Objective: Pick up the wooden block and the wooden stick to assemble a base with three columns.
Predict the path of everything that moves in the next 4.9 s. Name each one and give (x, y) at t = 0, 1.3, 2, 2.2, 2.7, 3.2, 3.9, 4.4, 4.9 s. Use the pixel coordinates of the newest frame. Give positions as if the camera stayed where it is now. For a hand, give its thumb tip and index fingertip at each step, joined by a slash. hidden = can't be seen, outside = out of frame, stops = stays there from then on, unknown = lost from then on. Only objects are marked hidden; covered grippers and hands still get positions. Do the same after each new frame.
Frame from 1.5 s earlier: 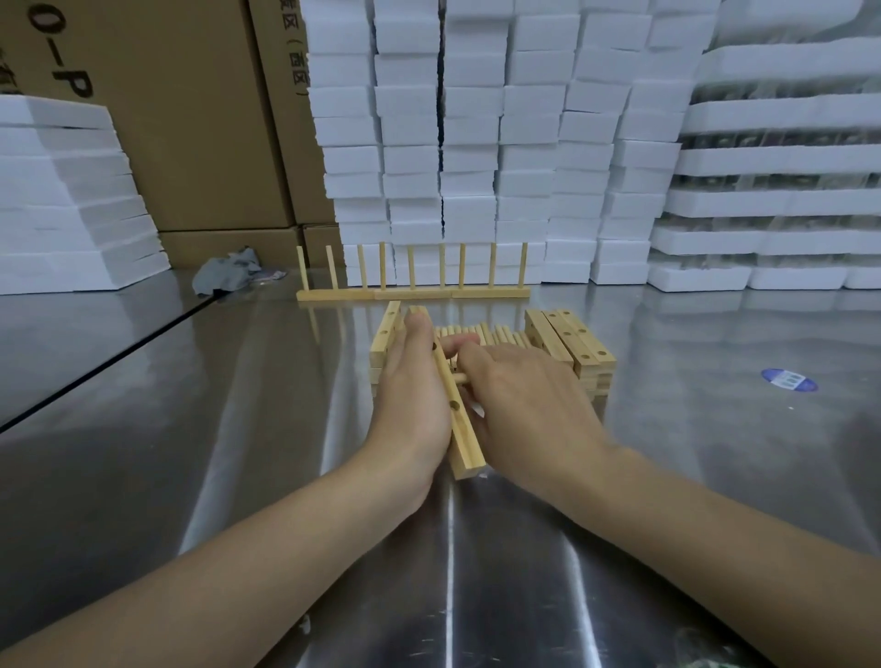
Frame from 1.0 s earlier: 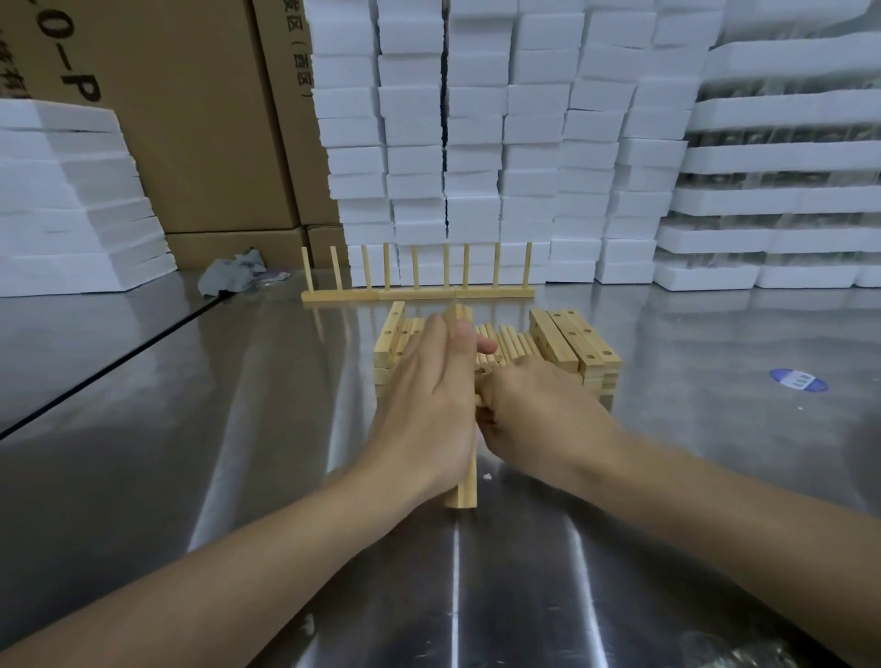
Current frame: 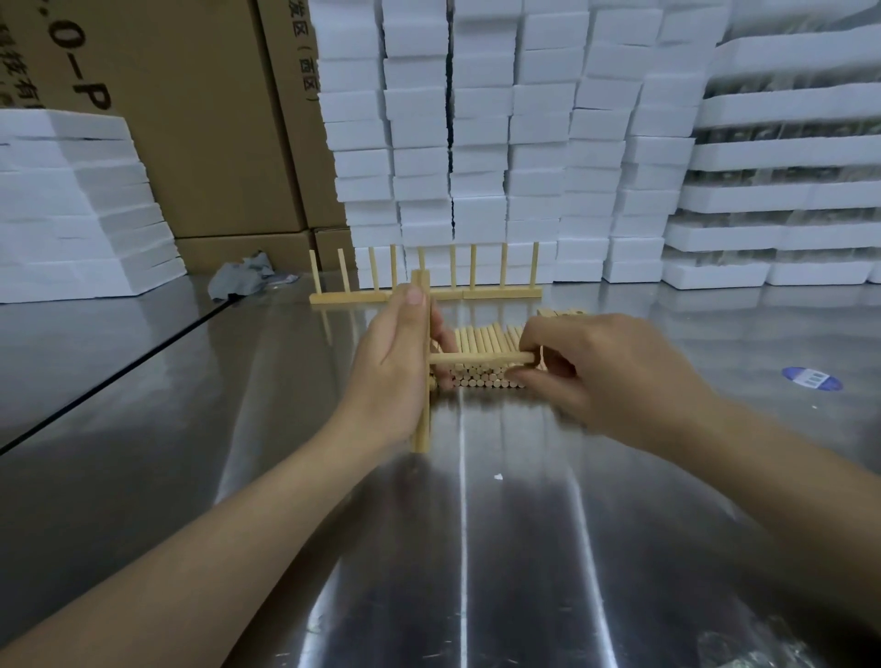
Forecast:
wooden block with holes: (424, 361) (390, 353) (418, 370) (428, 378) (432, 385) (439, 393) (462, 409) (460, 408) (462, 400)
wooden dowel stick: (482, 358) (450, 327) (488, 378) (497, 389) (496, 391) (506, 403) (532, 428) (527, 417) (534, 421)
wooden dowel stick: hidden (532, 290) (501, 323) (526, 345) (525, 327) (523, 336) (509, 349) (496, 344) (507, 335)
left hand: (417, 285)/(443, 328) (417, 286)/(417, 319) (466, 331)/(469, 339) (471, 322)/(486, 351) (474, 342)/(502, 345) (479, 366)/(493, 360) (498, 388)/(509, 384) (496, 378)/(494, 381) (501, 379)/(519, 368)
right hand: (511, 370)/(531, 363) (582, 269)/(570, 264) (546, 312)/(541, 314) (516, 356)/(510, 369) (512, 327)/(510, 355) (509, 333)/(520, 370) (507, 330)/(547, 383) (508, 334)/(540, 374) (516, 326)/(533, 373)

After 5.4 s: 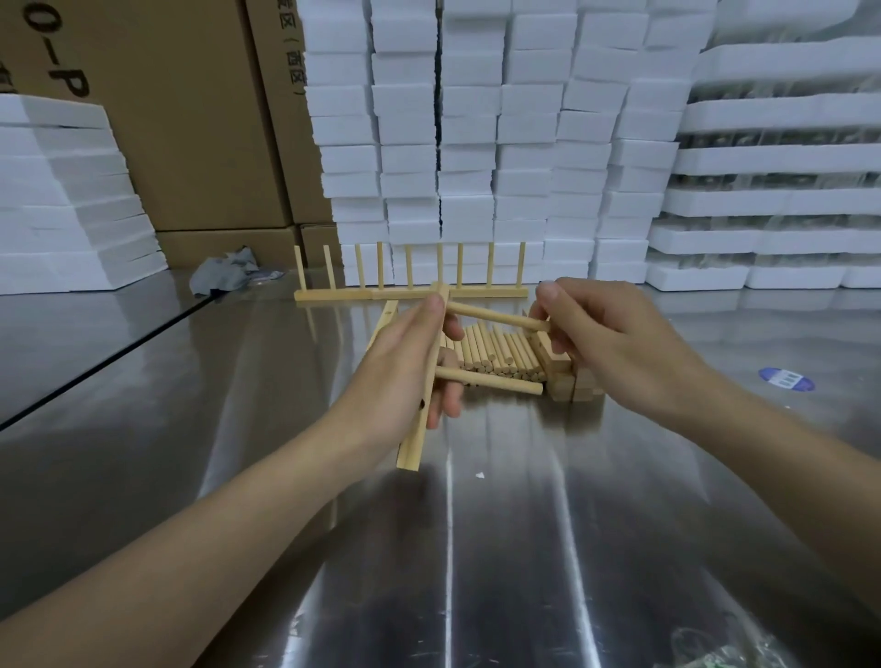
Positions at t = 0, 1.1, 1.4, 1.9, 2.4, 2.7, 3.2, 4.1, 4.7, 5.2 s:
wooden block with holes: (427, 381) (493, 344) (501, 347) (452, 302) (492, 334) (496, 329) (341, 318) (370, 347) (381, 351) (376, 353)
wooden dowel stick: (490, 380) (500, 443) (481, 455) (465, 393) (501, 439) (502, 417) (404, 310) (433, 324) (442, 337) (434, 330)
wooden dowel stick: (497, 317) (512, 366) (504, 351) (489, 323) (452, 292) (431, 274) (396, 245) (419, 263) (438, 270) (425, 272)
wooden dowel stick: hidden hidden hidden hidden hidden hidden hidden (489, 323) (489, 304) (465, 359)
left hand: (433, 290)/(459, 344) (505, 346)/(477, 381) (511, 352)/(477, 384) (458, 290)/(452, 340) (500, 335)/(489, 358) (508, 331)/(500, 348) (320, 229)/(373, 267) (411, 277)/(412, 294) (437, 316)/(435, 312) (410, 288)/(419, 310)
right hand: (544, 288)/(544, 340) (486, 378)/(503, 417) (484, 419)/(530, 402) (475, 358)/(482, 357) (508, 374)/(514, 406) (495, 380)/(532, 395) (519, 367)/(516, 330) (534, 305)/(532, 299) (530, 311)/(539, 296) (476, 359)/(477, 375)

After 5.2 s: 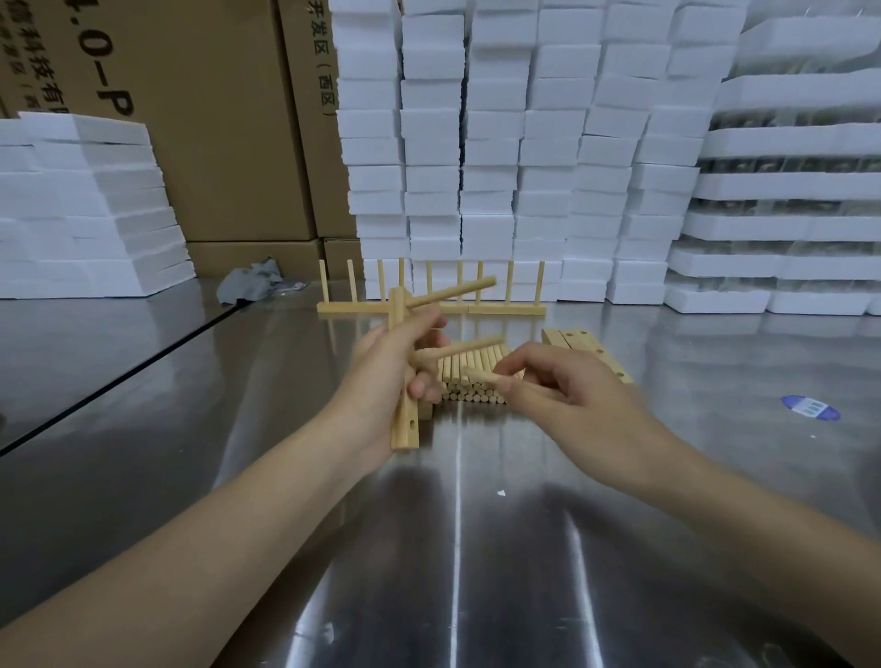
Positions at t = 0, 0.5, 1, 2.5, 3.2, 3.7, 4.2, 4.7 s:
wooden block with holes: (402, 369) (409, 371) (416, 368) (417, 372) (486, 346) (425, 371) (433, 378) (512, 331)
wooden dowel stick: (458, 348) (469, 352) (482, 352) (467, 349) (526, 401) (466, 336) (480, 371) (556, 382)
wooden dowel stick: (452, 292) (463, 300) (478, 295) (457, 297) (542, 333) (440, 285) (499, 301) (581, 323)
wooden dowel stick: (489, 377) (471, 427) (475, 437) (451, 419) hidden hidden (474, 445) (513, 370)
left hand: (437, 307)/(444, 328) (418, 299)/(447, 331) (425, 289)/(456, 322) (407, 290)/(436, 323) (507, 321)/(508, 360) (384, 292)/(416, 332) (413, 303)/(441, 348) (524, 313)/(515, 339)
right hand: (499, 379)/(500, 394) (453, 431)/(456, 444) (449, 437)/(461, 460) (457, 434)/(474, 434) (475, 476)/(477, 482) (449, 426)/(466, 410) (507, 458)/(494, 460) (482, 431)/(477, 438)

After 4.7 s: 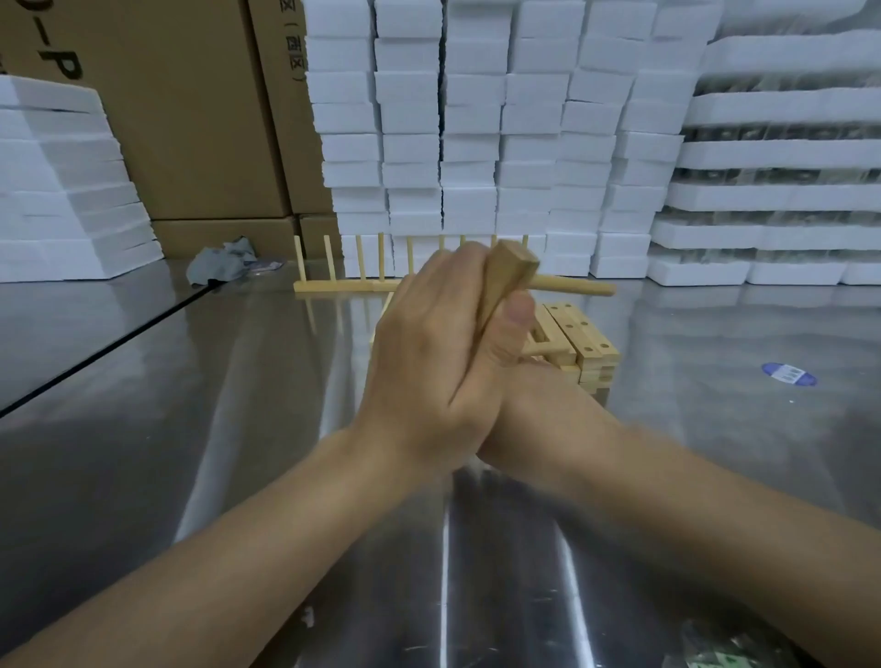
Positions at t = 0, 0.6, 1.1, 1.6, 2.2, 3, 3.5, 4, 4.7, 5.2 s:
wooden block with holes: (496, 296) (477, 291) (496, 340) (492, 354) (468, 380) (465, 381) (468, 380) (469, 375) (471, 365) (482, 358)
wooden dowel stick: (542, 348) (482, 225) (494, 283) (487, 298) (457, 322) (457, 322) (459, 321) (463, 318) (468, 309) (484, 302)
wooden dowel stick: (569, 285) (416, 219) (433, 280) (426, 301) hidden hidden hidden hidden hidden (422, 300)
wooden dowel stick: (497, 341) (552, 232) (559, 283) (552, 293) (525, 318) (522, 319) (525, 319) (529, 316) (532, 309) (546, 307)
left hand: (508, 276)/(499, 305) (431, 273)/(412, 263) (476, 371)/(437, 223) (446, 377)/(434, 245) (461, 391)/(456, 263) (480, 391)/(455, 259) (470, 393)/(451, 266) (478, 387)/(454, 261) (470, 382)/(444, 241) (442, 374)/(429, 226)
right hand: (466, 406)/(461, 413) (515, 331)/(583, 186) (530, 368)/(548, 230) (537, 380)/(541, 246) (501, 404)/(505, 268) (502, 401)/(509, 268) (505, 401)/(515, 266) (497, 400)/(515, 266) (513, 388)/(526, 257) (518, 387)/(541, 256)

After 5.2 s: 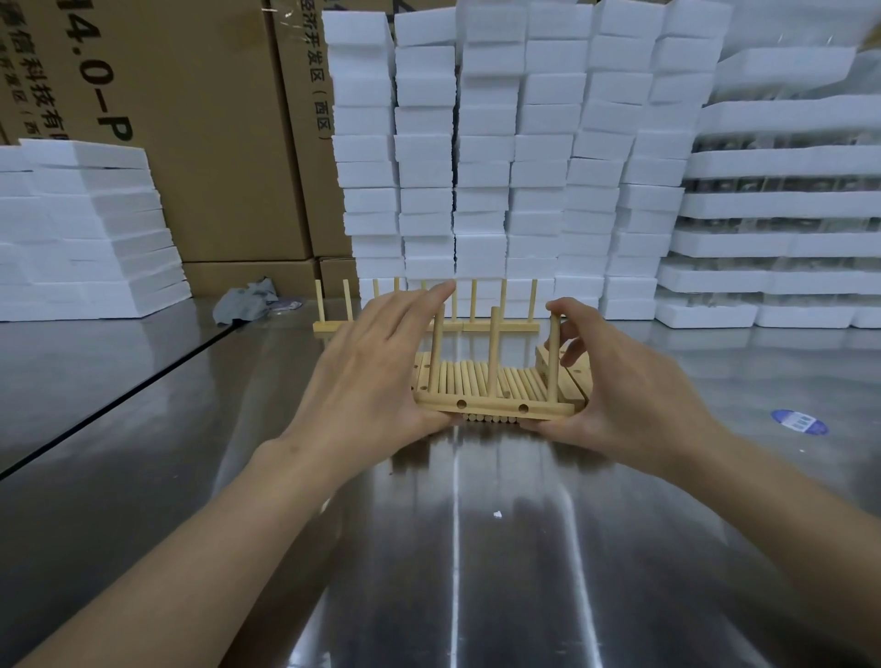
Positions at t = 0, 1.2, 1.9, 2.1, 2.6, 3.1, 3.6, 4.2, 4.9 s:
wooden block with holes: (493, 406) (491, 431) (488, 436) (494, 415) (487, 436) (499, 449) (506, 436) (606, 329) (581, 327)
wooden dowel stick: (494, 353) (485, 374) (480, 380) (487, 364) (489, 385) (500, 406) (501, 389) (603, 298) (584, 300)
wooden dowel stick: (436, 350) (428, 384) (424, 400) (430, 364) (433, 381) (445, 405) (448, 392) (567, 302) (553, 299)
wooden dowel stick: (553, 358) (546, 374) (540, 378) (548, 362) (547, 389) (557, 406) (559, 387) (642, 293) (617, 296)
left hand: (455, 420)/(444, 282) (464, 452)/(469, 320) (470, 453)/(477, 332) (481, 403)/(456, 283) (439, 367)/(441, 349) (457, 416)/(453, 380) (448, 353)/(443, 363) (346, 345)/(367, 370) (350, 351)/(366, 376)
right hand: (527, 435)/(547, 310) (526, 450)/(535, 324) (523, 455)/(530, 329) (538, 440)/(541, 317) (553, 369)/(547, 349) (550, 396)/(550, 363) (547, 380)/(570, 409) (646, 292)/(651, 310) (618, 299)/(622, 315)

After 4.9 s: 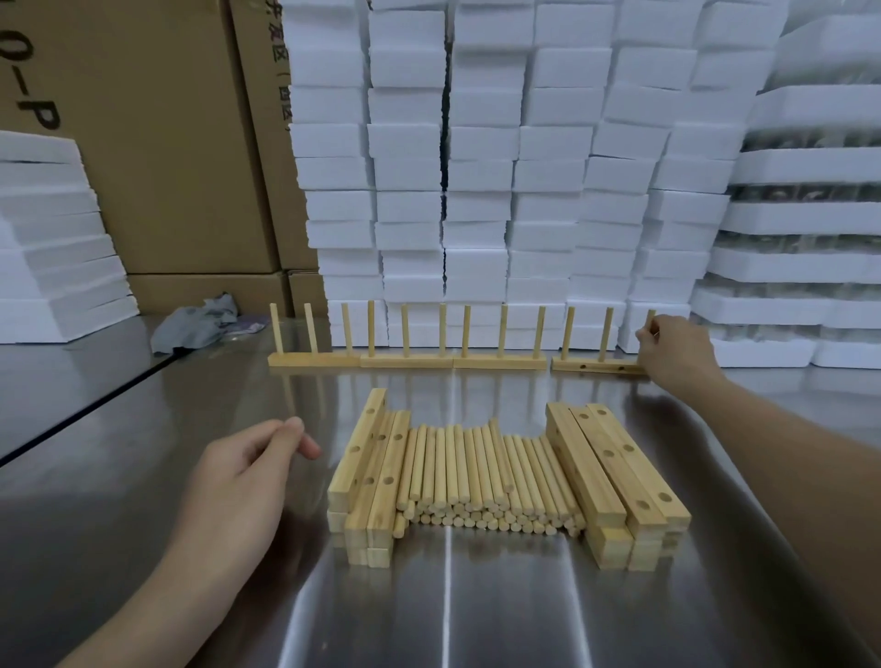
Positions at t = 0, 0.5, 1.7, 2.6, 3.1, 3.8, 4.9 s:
wooden block with holes: (358, 443) (358, 443) (358, 443) (358, 443) (358, 443) (356, 455) (509, 590)
left hand: (291, 416)/(314, 449) (292, 420)/(313, 448) (295, 421)/(317, 448) (293, 418)/(317, 452) (331, 421)/(344, 436) (343, 454)/(302, 490) (452, 604)/(447, 543)
right hand: (645, 330)/(650, 351) (642, 329)/(643, 347) (638, 328)/(644, 342) (622, 349)/(653, 338) (650, 442)/(654, 436) (666, 494)/(669, 473) (576, 595)/(563, 543)

